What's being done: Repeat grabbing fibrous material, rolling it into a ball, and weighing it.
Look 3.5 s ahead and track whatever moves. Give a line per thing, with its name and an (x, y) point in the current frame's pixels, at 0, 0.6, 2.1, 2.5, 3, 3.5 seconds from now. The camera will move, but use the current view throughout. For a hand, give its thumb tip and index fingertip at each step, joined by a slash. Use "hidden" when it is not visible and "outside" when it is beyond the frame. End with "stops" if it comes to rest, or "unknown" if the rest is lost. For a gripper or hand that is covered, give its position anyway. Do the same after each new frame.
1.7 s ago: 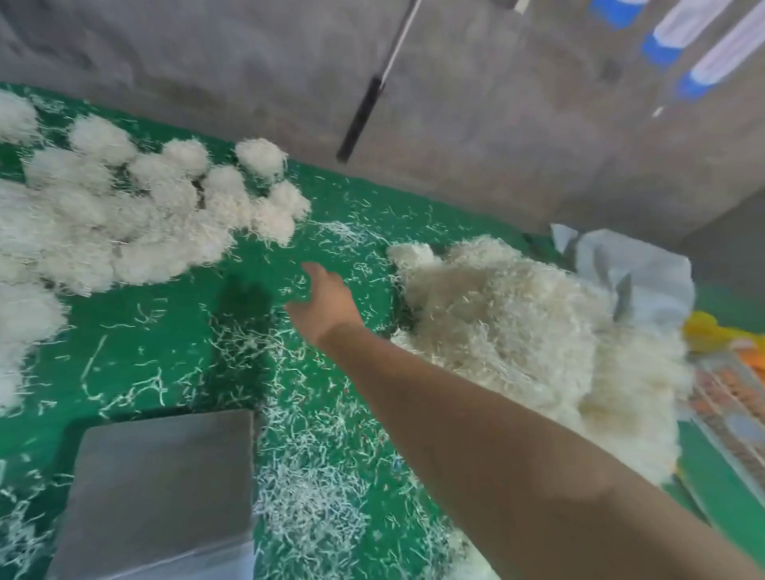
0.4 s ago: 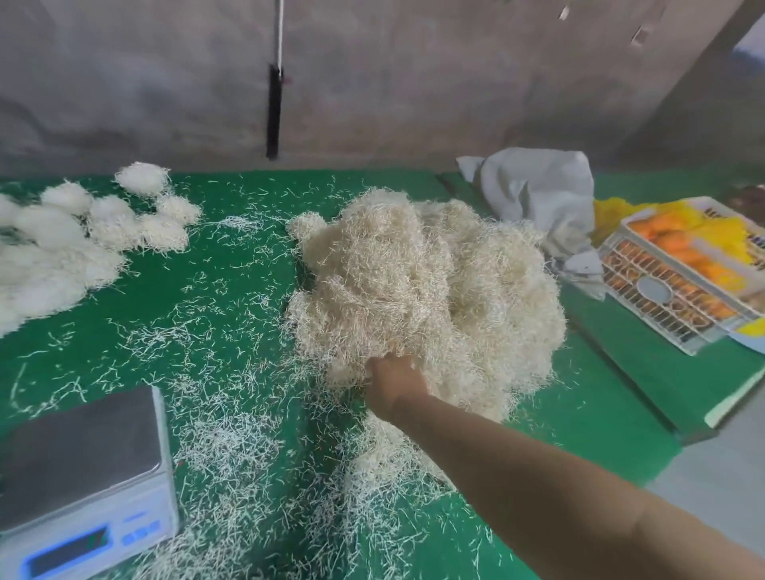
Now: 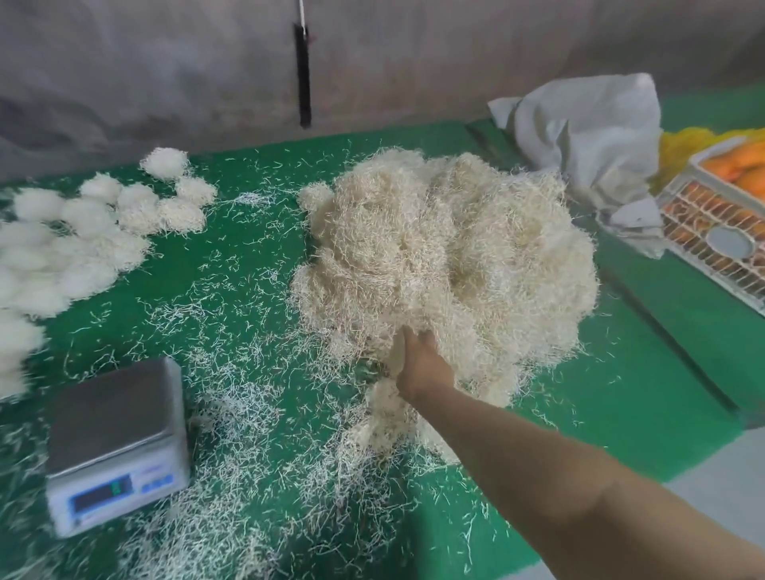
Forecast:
white fiber ball: hidden hidden (75, 478) (165, 485) (176, 488) (168, 473)

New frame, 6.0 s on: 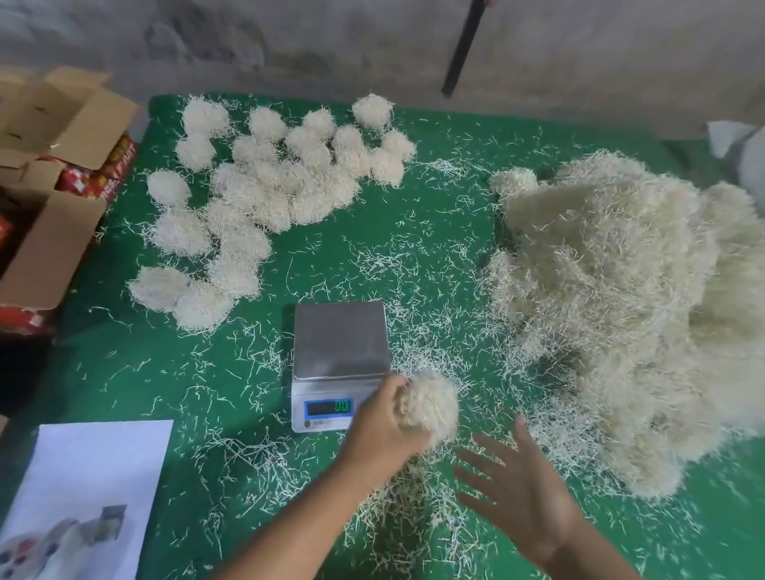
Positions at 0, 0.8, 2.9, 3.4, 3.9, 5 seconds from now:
white fiber ball: (427, 407) (338, 327) (380, 343) (528, 506) outside (564, 520)
left hand: (427, 434)/(414, 387) (325, 351)/(315, 316) (414, 340)/(371, 307) (562, 472)/(480, 424) (629, 566)/(564, 518) (632, 524)/(524, 408)
right hand: (497, 398)/(458, 422) (554, 486)/(524, 503) unknown

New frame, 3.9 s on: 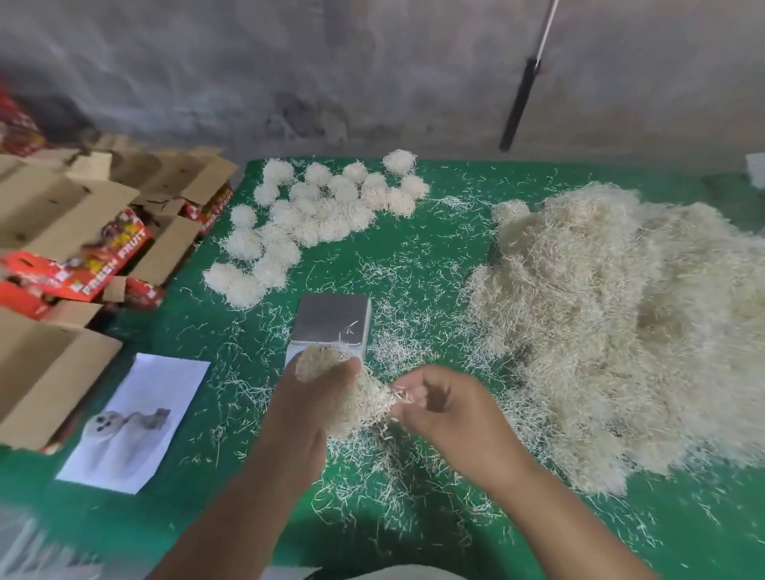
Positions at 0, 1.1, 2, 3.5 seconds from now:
white fiber ball: (341, 389) (349, 354) (319, 336) (273, 343)
left hand: (362, 366)/(355, 358) (384, 357)/(342, 293) (329, 341)/(314, 308) (269, 358)/(237, 311)
right hand: (394, 410)/(392, 389) (445, 401)/(445, 380) (492, 354)/(518, 319) (509, 365)/(533, 370)

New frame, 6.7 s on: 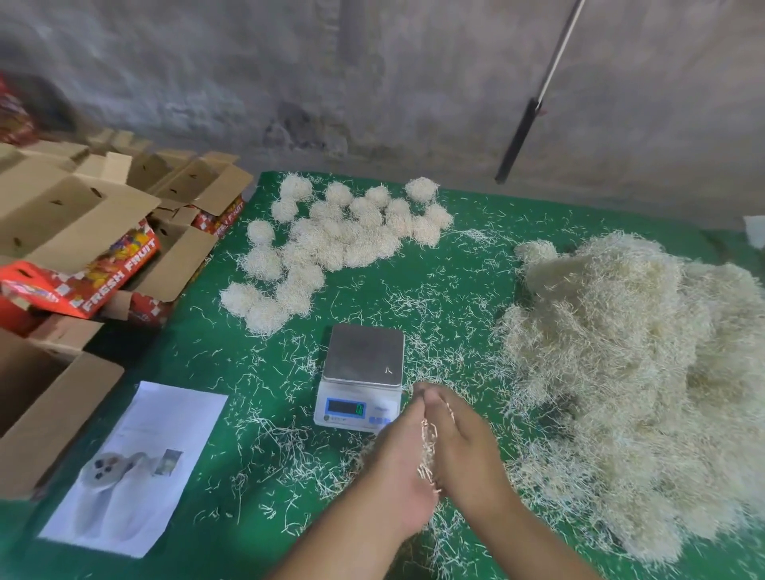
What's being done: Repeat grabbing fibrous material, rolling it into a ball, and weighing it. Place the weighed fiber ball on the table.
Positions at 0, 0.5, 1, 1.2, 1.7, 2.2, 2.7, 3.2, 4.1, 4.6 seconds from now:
white fiber ball: (427, 445) (376, 393) (375, 368) (375, 360) (375, 343) (370, 344) (370, 344) (370, 344) hidden hidden
left hand: (435, 386)/(450, 399) (384, 363)/(379, 371) unknown
right hand: (427, 397)/(414, 398) (458, 410)/(447, 405) unknown

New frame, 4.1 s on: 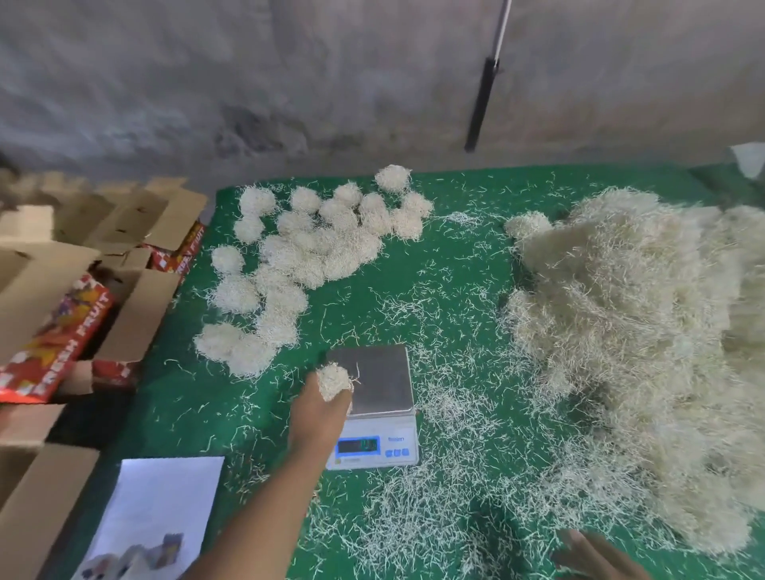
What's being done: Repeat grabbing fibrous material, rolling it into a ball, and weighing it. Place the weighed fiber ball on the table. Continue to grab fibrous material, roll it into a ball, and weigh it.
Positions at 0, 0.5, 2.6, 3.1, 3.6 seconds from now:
loose white fiber clump: hidden hidden (632, 420) (730, 548) outside

